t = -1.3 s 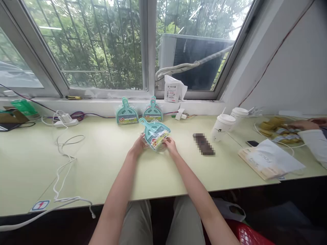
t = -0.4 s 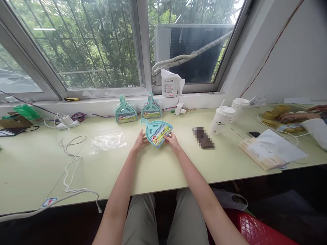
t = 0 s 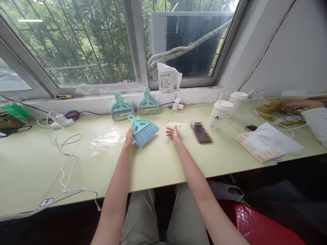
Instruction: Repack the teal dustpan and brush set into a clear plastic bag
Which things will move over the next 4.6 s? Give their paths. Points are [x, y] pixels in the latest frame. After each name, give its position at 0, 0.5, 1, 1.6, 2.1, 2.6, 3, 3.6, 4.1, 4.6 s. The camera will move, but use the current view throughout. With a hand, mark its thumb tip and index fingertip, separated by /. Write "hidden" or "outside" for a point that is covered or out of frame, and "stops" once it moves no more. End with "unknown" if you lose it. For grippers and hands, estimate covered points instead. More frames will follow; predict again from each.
teal dustpan: [143, 130] [166, 137] [155, 135] [148, 137] [167, 138] [164, 139] [163, 135] [144, 129] stops
teal hand brush with blue bristles: [144, 131] [164, 138] [162, 137] [177, 139] [167, 137] [165, 138] [162, 136] [145, 130] stops
colorful paper label card: [177, 126] [189, 127] [189, 127] [189, 127] [189, 127] [189, 127] [189, 127] [163, 133] [167, 132] [170, 129]
left hand: [133, 127]/[136, 128] [155, 132]/[157, 131] [149, 130]/[150, 128] [136, 133]/[136, 136] [155, 140]/[155, 135] [152, 138]/[154, 140] [159, 135]/[157, 129] [140, 130]/[139, 126] [141, 130]/[139, 126] [143, 130]/[141, 127]
right hand: [173, 124]/[166, 130] [157, 132]/[159, 130] [162, 129]/[163, 131] [172, 134]/[174, 133] [162, 135]/[162, 135] [158, 138]/[159, 137] [163, 127]/[163, 128] [168, 133]/[164, 130] [169, 133]/[166, 132] [170, 127]/[172, 129]

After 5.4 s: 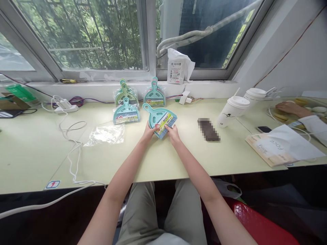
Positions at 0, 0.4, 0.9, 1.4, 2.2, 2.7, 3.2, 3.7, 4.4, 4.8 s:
teal dustpan: [161, 120] [159, 120] [161, 119] [165, 119] [169, 117] [165, 123] [165, 125] [160, 123] [163, 117] [166, 120]
teal hand brush with blue bristles: [161, 120] [160, 120] [162, 119] [165, 119] [169, 117] [165, 123] [164, 124] [160, 123] [163, 117] [166, 120]
colorful paper label card: [163, 123] [163, 124] [165, 123] [168, 123] [173, 120] [168, 126] [168, 127] [162, 127] [166, 123] [169, 123]
clear plastic bag: [106, 135] [106, 135] [106, 135] [126, 125] [134, 121] [130, 120] [127, 117] [136, 115] [144, 115] [133, 110]
left hand: [160, 127]/[156, 119] [159, 129]/[156, 120] [144, 120]/[142, 117] [138, 129]/[136, 129] [148, 128]/[145, 121] [139, 125]/[140, 121] [135, 123]/[137, 120] [150, 120]/[148, 116] [152, 121]/[145, 112] [139, 119]/[131, 109]

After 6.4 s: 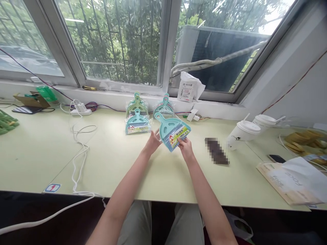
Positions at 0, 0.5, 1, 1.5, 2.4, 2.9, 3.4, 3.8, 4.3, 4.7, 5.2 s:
teal dustpan: [173, 131] [159, 142] [168, 132] [180, 127] [172, 129] [164, 132] [167, 131] [173, 130] [176, 129] stops
teal hand brush with blue bristles: [173, 131] [159, 142] [168, 132] [180, 129] [172, 129] [164, 131] [167, 130] [173, 129] [176, 128] stops
colorful paper label card: [177, 136] [168, 143] [174, 137] [188, 135] [174, 136] [167, 138] [171, 137] [175, 136] stops
clear plastic bag: [162, 124] [154, 140] [165, 130] [175, 121] [169, 120] [162, 124] [166, 121] [170, 120] [174, 123] [174, 124] [175, 127]
right hand: [178, 137]/[179, 135] [168, 145]/[166, 141] [173, 139]/[173, 136] [181, 136]/[183, 133] [174, 137]/[177, 133] [167, 140]/[168, 136] [171, 139]/[171, 136] [175, 137]/[177, 135] [178, 137]/[180, 134] stops

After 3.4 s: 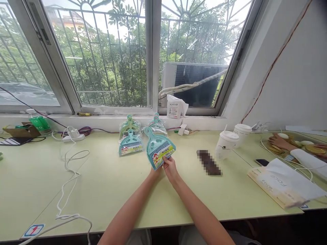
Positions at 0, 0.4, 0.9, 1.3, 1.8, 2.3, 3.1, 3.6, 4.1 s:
teal dustpan: [159, 149] [166, 147] [168, 145] [168, 145] [168, 145] [166, 147] [165, 153] [166, 138] [157, 130]
teal hand brush with blue bristles: [159, 148] [166, 146] [168, 145] [168, 144] [168, 145] [166, 147] [165, 152] [167, 137] [157, 130]
colorful paper label card: [163, 154] [168, 152] [170, 152] [169, 152] [170, 152] [167, 153] [165, 159] [165, 144] [157, 135]
clear plastic bag: [157, 140] [161, 138] [165, 140] [166, 141] [167, 144] [166, 150] [165, 154] [166, 138] [157, 131]
left hand: [171, 158]/[171, 152] [152, 145]/[155, 144] [162, 151]/[161, 150] [164, 153]/[164, 149] [164, 153]/[163, 150] [161, 155]/[159, 150] [160, 159]/[159, 154] [163, 151]/[156, 139] [149, 135]/[149, 134]
right hand: [163, 156]/[164, 153] [168, 153]/[170, 151] [171, 153]/[172, 150] [170, 153]/[172, 149] [171, 153]/[173, 149] [169, 154]/[168, 153] [174, 155]/[176, 148] [174, 144]/[177, 141] [165, 134]/[166, 130]

